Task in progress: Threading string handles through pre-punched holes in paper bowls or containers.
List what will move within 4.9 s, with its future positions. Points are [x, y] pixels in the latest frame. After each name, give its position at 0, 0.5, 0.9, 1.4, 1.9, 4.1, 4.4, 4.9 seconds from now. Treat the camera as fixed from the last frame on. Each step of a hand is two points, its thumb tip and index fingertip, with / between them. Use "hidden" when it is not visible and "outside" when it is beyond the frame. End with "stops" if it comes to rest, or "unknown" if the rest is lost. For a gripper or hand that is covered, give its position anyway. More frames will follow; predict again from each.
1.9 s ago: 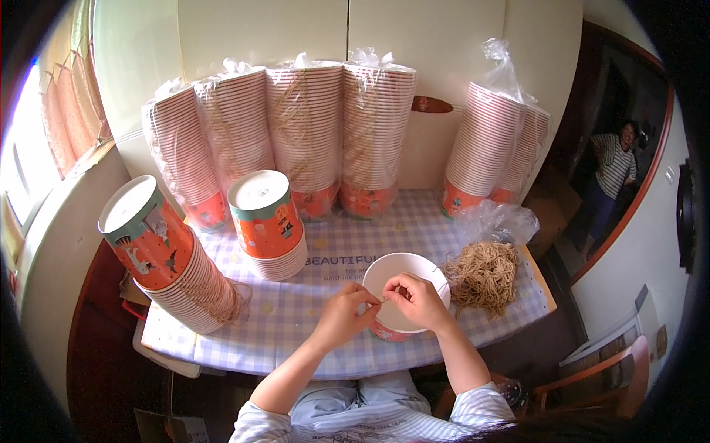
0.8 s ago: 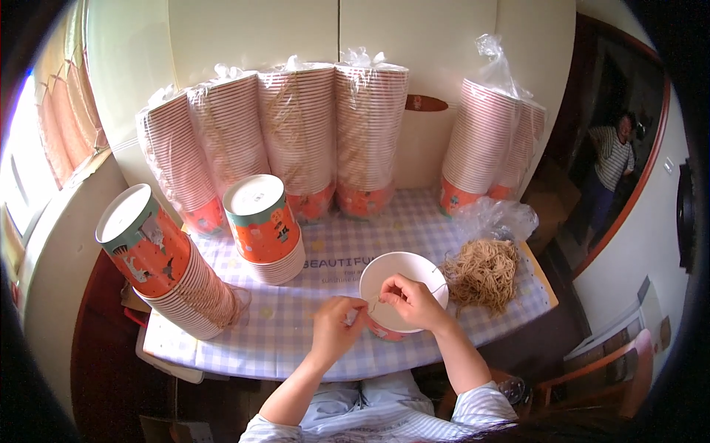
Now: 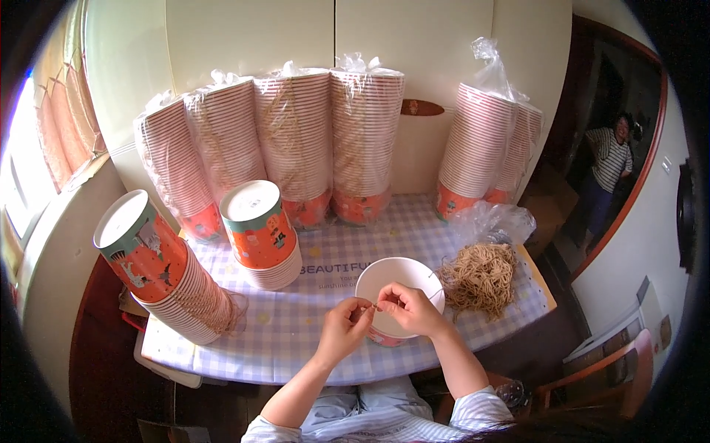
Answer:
orange paper bowl with teal band: [399, 297] [399, 297] [399, 297] [399, 297] [399, 297] [388, 287] stops
tan string handle: [376, 307] [373, 306] [371, 309] [376, 308] [381, 310] [394, 333] [396, 334] [377, 347]
left hand: [373, 310]/[371, 308] [366, 305]/[365, 301] [363, 305]/[363, 301] [369, 314]/[370, 306] [352, 319]/[350, 315] [368, 323]/[370, 322] [369, 317]/[370, 318] [357, 315]/[354, 310]
right hand: [380, 305]/[380, 302] [379, 307]/[379, 304] [382, 311]/[381, 309] [381, 308]/[382, 307] [397, 307]/[404, 295] [379, 352]/[378, 352] [380, 358]/[378, 357] [386, 354]/[386, 352]

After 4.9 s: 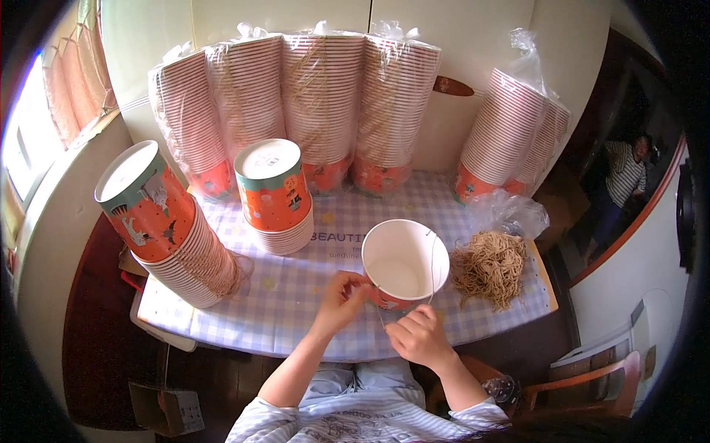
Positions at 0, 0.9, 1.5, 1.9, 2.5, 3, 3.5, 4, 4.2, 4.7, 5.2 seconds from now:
orange paper bowl with teal band: [405, 264] [375, 296] [314, 277] [139, 197] [103, 151] [142, 188] [146, 197] [150, 197] [148, 196] stops
tan string handle: [385, 324] [402, 301] hidden hidden hidden hidden hidden hidden hidden hidden hidden
left hand: [368, 289]/[365, 283] [326, 284]/[327, 266] [313, 333]/[289, 311] [172, 243]/[115, 207] [111, 194]/[65, 153] [148, 215]/[106, 182] [155, 223]/[110, 191] [155, 226]/[109, 196] [151, 227]/[108, 202] [286, 261]/[277, 239] [298, 254]/[285, 234]
right hand: [393, 333]/[394, 331] [413, 328]/[421, 302] [390, 262]/[388, 247] [233, 188]/[228, 161] [146, 158]/[157, 109] [171, 203]/[178, 161] [178, 211]/[181, 170] [207, 207]/[208, 179] [262, 190]/[266, 166] [281, 180]/[286, 174] [291, 172]/[295, 168]

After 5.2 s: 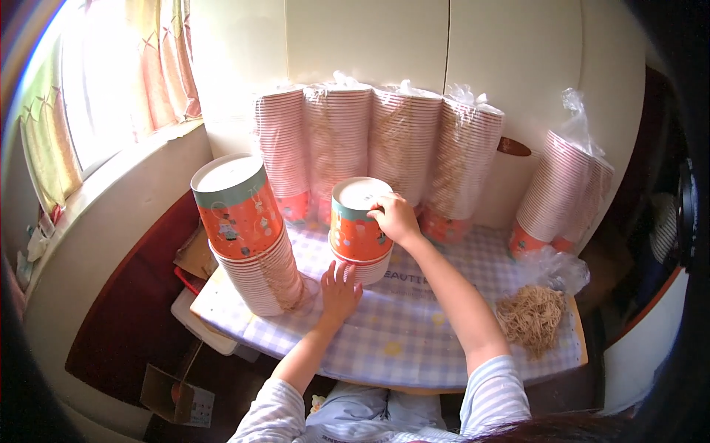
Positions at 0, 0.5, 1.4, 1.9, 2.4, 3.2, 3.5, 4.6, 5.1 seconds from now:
orange paper bowl with teal band: [362, 219] [430, 193] [431, 279] [413, 285] [413, 288] [409, 292] [409, 301] [424, 296] [431, 283]
tan string handle: hidden hidden hidden hidden hidden hidden hidden [560, 210] [547, 293]
left hand: [360, 285]/[352, 266] [359, 287]/[352, 265] [379, 305]/[380, 296] [380, 303]/[383, 298] [381, 304]/[384, 291] [377, 306]/[381, 297] [377, 314]/[381, 304] [392, 288]/[382, 290] [398, 303]/[397, 287]
right hand: [370, 212]/[373, 209] [474, 205]/[470, 203] [465, 290]/[461, 286] [460, 293]/[453, 287] [460, 290]/[450, 288] [465, 289]/[458, 286] [499, 289]/[505, 289] [565, 229]/[572, 223] [668, 266]/[646, 273]

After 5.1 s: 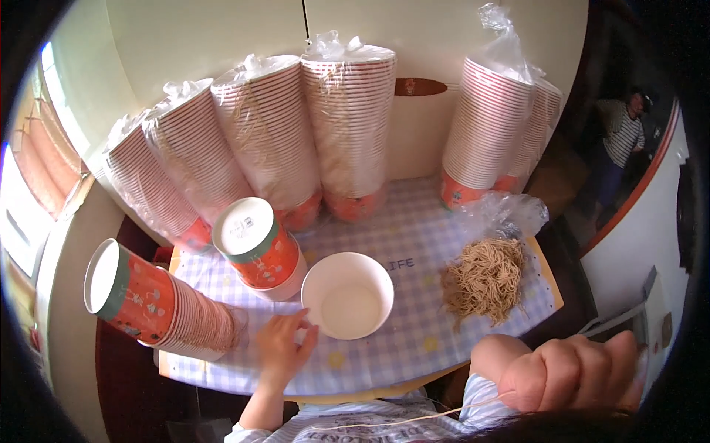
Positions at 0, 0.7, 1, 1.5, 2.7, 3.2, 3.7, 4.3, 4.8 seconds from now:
orange paper bowl with teal band: [347, 296] [339, 313] [321, 319] [325, 328] [327, 331] [328, 331] [341, 342] [339, 341] [338, 332]
tan string handle: [444, 413] [445, 396] [375, 329] [364, 330] [372, 336] [370, 331] [389, 345] [386, 349] [386, 329]
left hand: [317, 329]/[310, 313] [342, 362]/[341, 360] [315, 362]/[316, 354] [308, 371]/[310, 363] [314, 374]/[318, 369] [315, 377]/[320, 370] [335, 390]/[339, 384] [378, 359]/[370, 357] [382, 338]/[372, 341]

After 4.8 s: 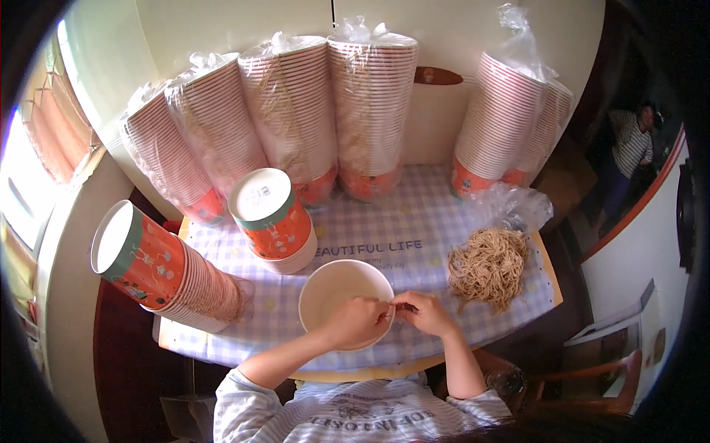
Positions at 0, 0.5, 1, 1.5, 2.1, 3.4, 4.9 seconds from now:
tan string handle: [393, 305] [407, 306] [410, 291] [403, 294] [384, 310] [392, 302] [398, 307]
left hand: [388, 313]/[378, 317] [384, 312]/[386, 316] [402, 302]/[406, 297] [398, 304]/[401, 302] [386, 301]/[385, 298] [384, 306]/[384, 300] [388, 308]/[397, 291]
right hand: [397, 313]/[393, 301] [419, 320]/[415, 300] [420, 289]/[416, 284] [409, 301]/[406, 293] [390, 324]/[393, 319] [393, 306]/[404, 294] [401, 312]/[405, 300]

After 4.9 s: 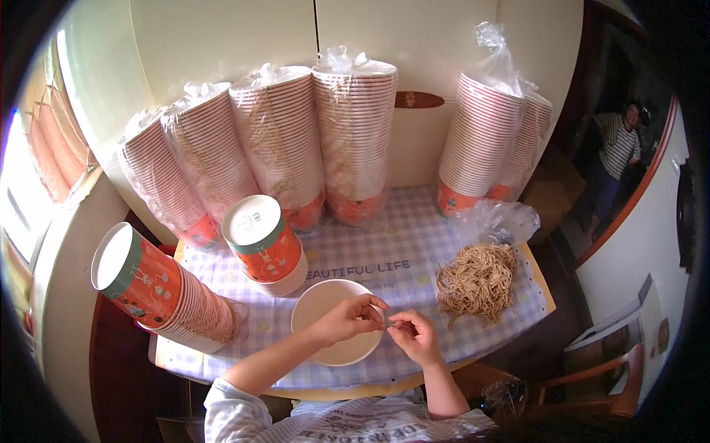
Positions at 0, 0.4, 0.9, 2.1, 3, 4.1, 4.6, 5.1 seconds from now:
orange paper bowl with teal band: [337, 322] [337, 322] [337, 322] [337, 322] [337, 322] [346, 285] [352, 284] [352, 284]
tan string handle: [387, 324] [386, 325] [389, 323] [388, 324] [384, 322] [372, 338] [365, 345] [364, 342]
left hand: [378, 326]/[386, 309] [381, 327]/[388, 309] [383, 330]/[385, 322] [383, 326]/[381, 323] [381, 318]/[381, 313] [327, 330]/[331, 320] [363, 366]/[367, 365] [362, 367]/[367, 368]
right hand: [390, 329]/[394, 317] [388, 327]/[390, 320] [394, 321]/[396, 318] [394, 326]/[392, 323] [389, 330]/[388, 328] [383, 358]/[377, 358] [366, 376]/[365, 370] [365, 355]/[360, 356]

